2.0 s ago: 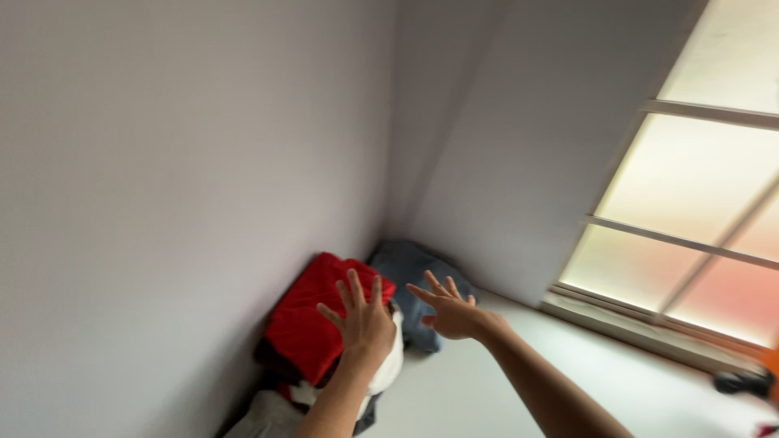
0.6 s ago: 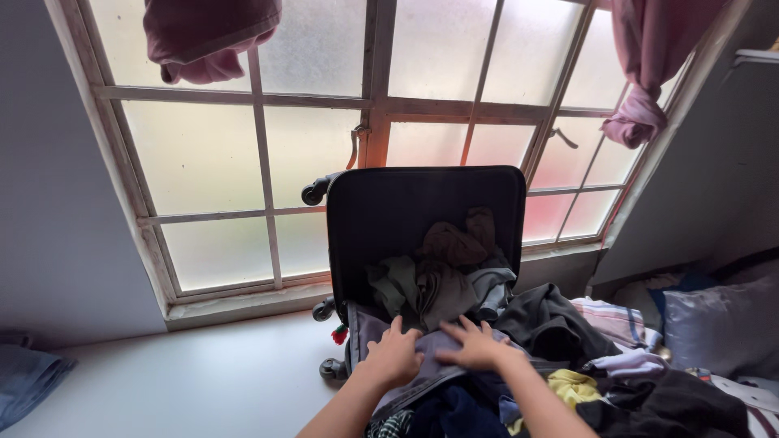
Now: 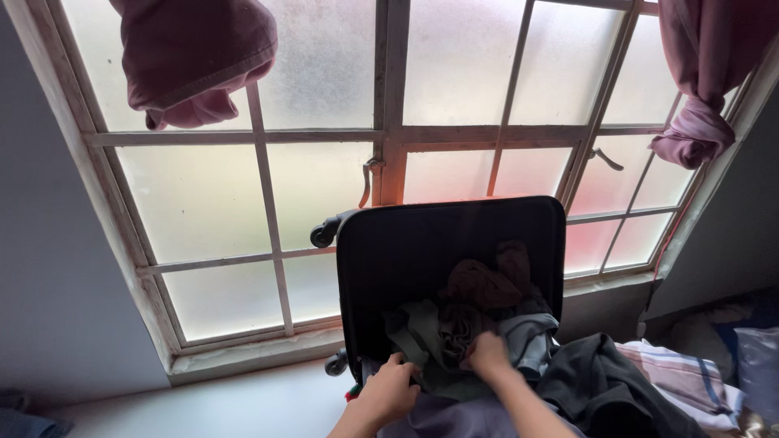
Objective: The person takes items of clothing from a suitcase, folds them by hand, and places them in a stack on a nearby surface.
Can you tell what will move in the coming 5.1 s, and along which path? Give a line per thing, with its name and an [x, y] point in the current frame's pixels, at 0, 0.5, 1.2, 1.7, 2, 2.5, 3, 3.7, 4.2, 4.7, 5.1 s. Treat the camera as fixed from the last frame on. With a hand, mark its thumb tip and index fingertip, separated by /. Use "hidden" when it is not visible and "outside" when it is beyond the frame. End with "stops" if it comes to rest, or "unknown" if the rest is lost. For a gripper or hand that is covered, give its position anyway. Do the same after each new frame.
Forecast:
gray T-shirt with black sleeves: [460, 335] [421, 306] outside outside outside outside outside outside outside [46, 366] outside
left hand: [415, 393]/[417, 374] [385, 337]/[384, 328] outside outside outside outside outside outside outside outside outside
right hand: [465, 357]/[470, 351] [463, 228]/[451, 222] [375, 266]/[376, 255] [322, 328]/[340, 289] [333, 294]/[326, 300] [280, 334]/[295, 310] outside outside [312, 322]/[303, 326] [335, 271]/[318, 271] [344, 400]/[342, 405]

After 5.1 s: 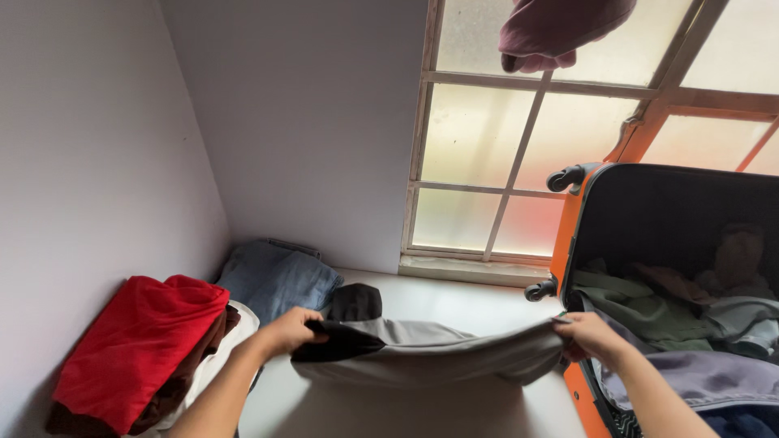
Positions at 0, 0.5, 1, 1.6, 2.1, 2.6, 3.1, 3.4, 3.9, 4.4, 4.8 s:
gray T-shirt with black sleeves: [426, 350] [422, 354] [415, 338] [407, 283] [430, 332] [415, 327] [450, 335] [458, 333] [437, 313] [203, 396] outside
left hand: [326, 338]/[322, 337] [354, 305]/[336, 282] [360, 322]/[350, 325] [335, 279]/[336, 273] [354, 334]/[359, 319] [385, 273]/[385, 258] [432, 345]/[418, 352] [459, 312]/[464, 319] [416, 277]/[419, 276] [152, 399]/[142, 383] outside
right hand: [556, 325]/[550, 329] [520, 340]/[526, 330] [468, 353]/[469, 320] [484, 310]/[486, 303] [369, 337]/[367, 325] [443, 307]/[439, 306] [450, 343]/[477, 320] [457, 311]/[479, 304] [480, 283]/[438, 300] [227, 349]/[222, 347] outside

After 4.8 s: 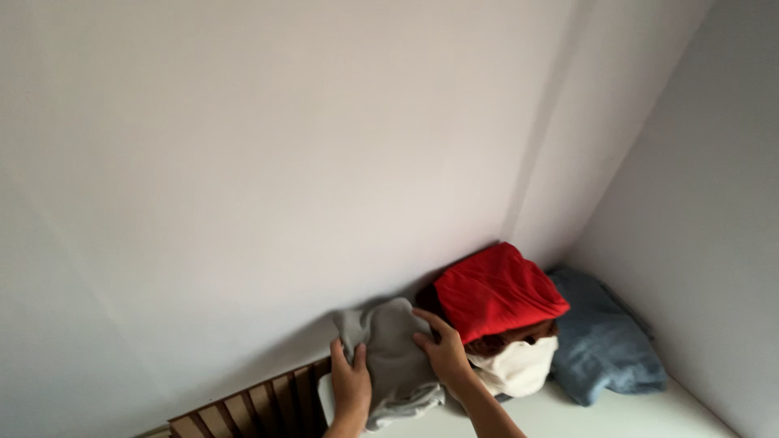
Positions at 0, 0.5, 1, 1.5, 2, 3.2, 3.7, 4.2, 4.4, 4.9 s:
left hand: [360, 342]/[341, 336] [396, 376]/[379, 353] [627, 371]/[649, 333] outside outside outside outside outside [774, 303]/outside outside/[771, 338]
right hand: [415, 338]/[414, 311] [402, 386]/[404, 353] [652, 393]/[664, 346] outside outside outside outside outside outside outside

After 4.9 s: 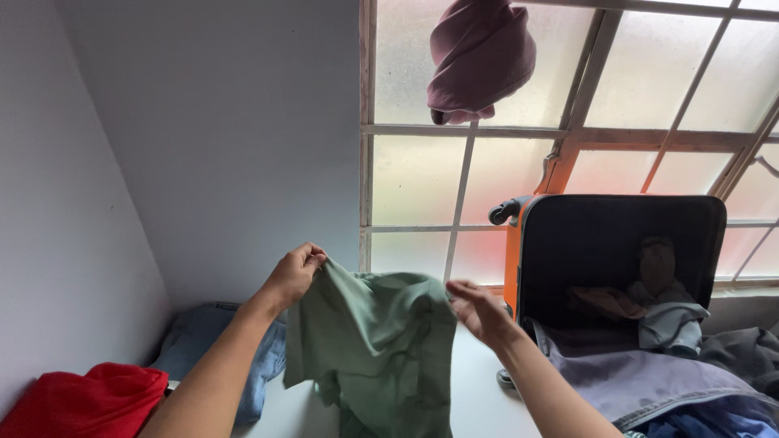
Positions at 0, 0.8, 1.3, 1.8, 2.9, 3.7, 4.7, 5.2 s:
green shorts: [377, 347] [386, 254] [396, 403] [406, 390] [394, 383] [361, 354] [241, 326] [241, 326]
left hand: [325, 256]/[327, 261] [289, 173]/[295, 161] [317, 383]/[328, 379] [392, 373]/[385, 338] [355, 403]/[338, 402] [347, 357]/[341, 331] [301, 326]/[287, 305] [479, 310]/[483, 282]
right hand: [451, 283]/[445, 278] [482, 199]/[492, 201] [498, 394]/[493, 382] [469, 390]/[495, 368] [445, 348]/[444, 337] [377, 348]/[380, 350] [308, 329]/[306, 296] [490, 301]/[487, 282]

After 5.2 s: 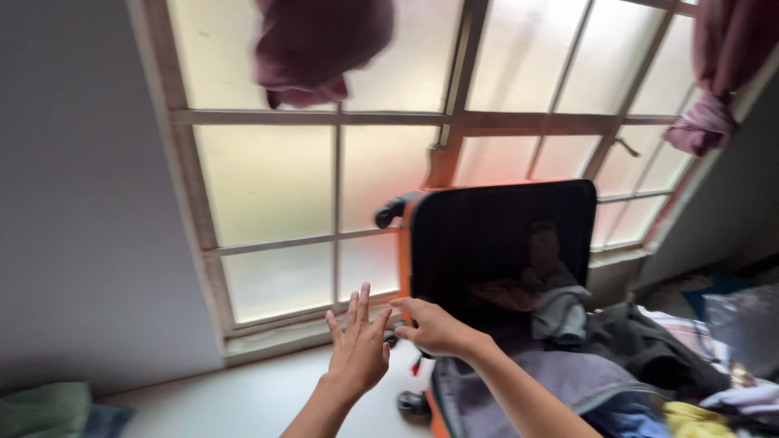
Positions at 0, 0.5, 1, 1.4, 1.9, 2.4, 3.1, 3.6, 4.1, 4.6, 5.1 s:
beige T-shirt: [529, 274] [518, 282] [481, 307] [363, 375] outside outside [300, 432] outside outside [282, 412] [262, 332]
left hand: [383, 346]/[386, 307] [457, 339]/[459, 322] [461, 296]/[458, 286] [311, 338]/[316, 346] outside [23, 356]/[36, 345] [211, 367]/[235, 363] [229, 373]/[239, 354] outside outside [3, 288]/[25, 257]
right hand: [396, 332]/[392, 304] [508, 324]/[503, 313] [453, 234]/[439, 230] [407, 259]/[405, 252] [334, 358]/[323, 350] [348, 406]/[347, 391] [310, 302]/[319, 288] [299, 292]/[280, 279] [367, 273]/[346, 270] [389, 256]/[378, 260] [412, 211]/[400, 201]

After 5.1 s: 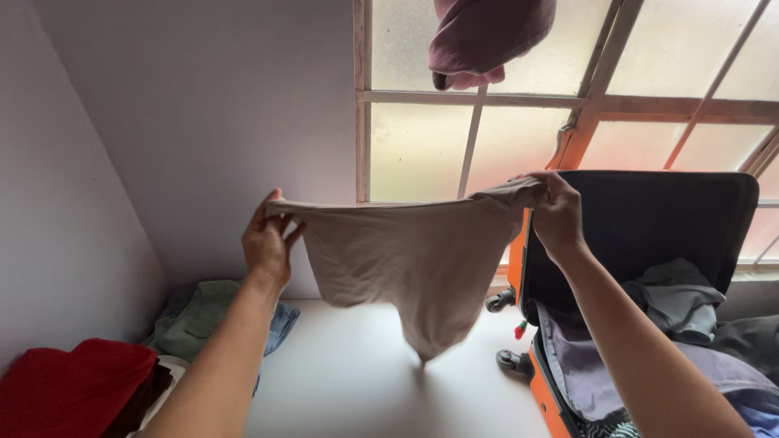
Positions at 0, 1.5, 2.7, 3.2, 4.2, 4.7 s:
beige T-shirt: [408, 262] [392, 353] [364, 351] [384, 341] [384, 339] [265, 358]
left hand: [275, 208]/[283, 192] [340, 356]/[341, 331] [307, 339]/[297, 329] [380, 338]/[389, 319] [365, 331]/[371, 305] [210, 337]/[219, 331]
right hand: [531, 188]/[521, 178] [442, 340]/[440, 321] [403, 335]/[408, 323] [381, 304]/[380, 300] [402, 344]/[412, 297] [263, 303]/[268, 295]

